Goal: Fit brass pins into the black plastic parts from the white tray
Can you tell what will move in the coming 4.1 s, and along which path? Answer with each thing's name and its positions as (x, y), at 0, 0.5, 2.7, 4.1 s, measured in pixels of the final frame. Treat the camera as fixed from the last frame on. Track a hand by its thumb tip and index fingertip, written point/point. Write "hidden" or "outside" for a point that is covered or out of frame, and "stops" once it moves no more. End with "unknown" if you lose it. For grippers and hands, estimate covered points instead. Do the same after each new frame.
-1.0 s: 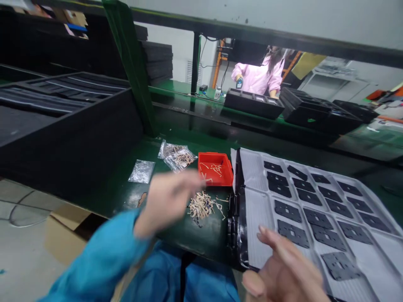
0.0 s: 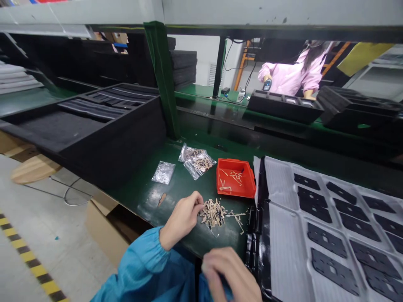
black plastic plate: (334, 270) (334, 270) (313, 237) (231, 236)
brass pin: (205, 206) (208, 212) (362, 289) (235, 239)
left hand: (200, 203)/(202, 207) (197, 209)/(208, 211) (293, 238)/(292, 235) (225, 229)/(231, 243)

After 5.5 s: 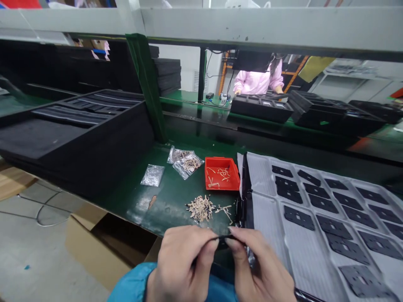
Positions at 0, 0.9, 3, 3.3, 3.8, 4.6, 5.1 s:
black plastic plate: (223, 240) (222, 260) hidden hidden hidden hidden hidden
brass pin: hidden hidden hidden hidden hidden (210, 211) (200, 210)
left hand: (206, 237)/(218, 244) (210, 263)/(216, 259) (220, 154)/(218, 163) (219, 138)/(215, 132) (215, 211)/(216, 214) (202, 206)/(211, 204) (196, 206)/(203, 201)
right hand: (233, 242)/(228, 237) (244, 254)/(237, 269) (269, 259)/(273, 245) unknown

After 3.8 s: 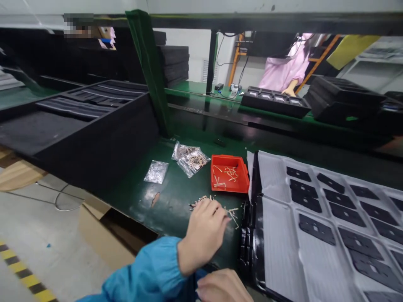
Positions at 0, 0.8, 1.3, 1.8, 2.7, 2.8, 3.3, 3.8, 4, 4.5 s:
black plastic plate: (317, 230) (317, 230) (317, 230) (317, 230) (317, 230) (317, 230) (314, 223) (252, 142) (216, 215) (216, 246)
brass pin: hidden (214, 215) (204, 214) (203, 216) (190, 224) hidden hidden hidden hidden hidden
left hand: (219, 214)/(221, 217) (206, 209)/(216, 208) (200, 208)/(207, 204) (202, 215)/(205, 212) (191, 228)/(190, 184) (178, 214)/(189, 187) (326, 225)/(323, 209) (280, 166)/(273, 169) (220, 214)/(213, 199) (223, 253)/(229, 249)

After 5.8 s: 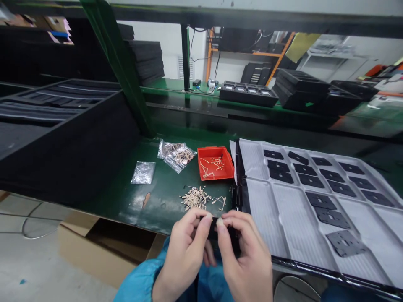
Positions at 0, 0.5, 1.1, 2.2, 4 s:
black plastic plate: (213, 228) (215, 228) (212, 232) (213, 265) (218, 267)
left hand: (213, 214)/(214, 225) (207, 216)/(214, 227) (199, 221)/(205, 231) (197, 275)/(216, 268) unknown
right hand: (223, 227)/(220, 229) (224, 230)/(224, 226) (238, 231)/(240, 220) (233, 255)/(223, 269) (234, 267)/(222, 277)

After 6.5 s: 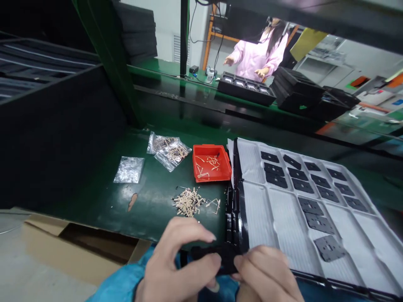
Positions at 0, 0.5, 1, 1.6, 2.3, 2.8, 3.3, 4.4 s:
black plastic plate: (330, 248) (330, 248) (330, 248) (330, 248) (330, 248) (330, 248) (330, 220) (213, 248)
brass pin: hidden hidden hidden (190, 217) hidden hidden outside (221, 256)
left hand: (223, 207)/(222, 200) (196, 133)/(195, 126) (172, 188)/(178, 195) (180, 203)/(186, 216) (138, 209)/(137, 162) (268, 215)/(256, 203) (314, 222)/(310, 219) (227, 263)/(220, 261)

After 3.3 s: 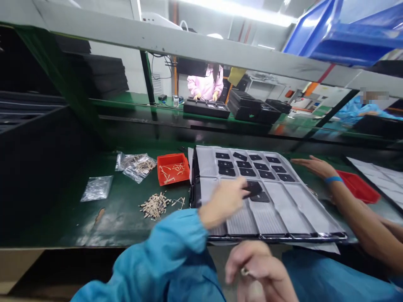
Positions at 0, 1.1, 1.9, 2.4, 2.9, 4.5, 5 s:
black plastic plate: (252, 190) (162, 228) (164, 233) (168, 237) (168, 241) hidden hidden
brass pin: (244, 272) (162, 226) hidden hidden hidden hidden hidden
left hand: (242, 194)/(241, 193) (168, 231)/(167, 236) (155, 223)/(157, 240) (159, 224)/(161, 241) (156, 232)/(163, 245) (164, 133)/(160, 129) (174, 209)/(176, 207)
right hand: (231, 268)/(224, 256) (165, 224)/(170, 233) unknown

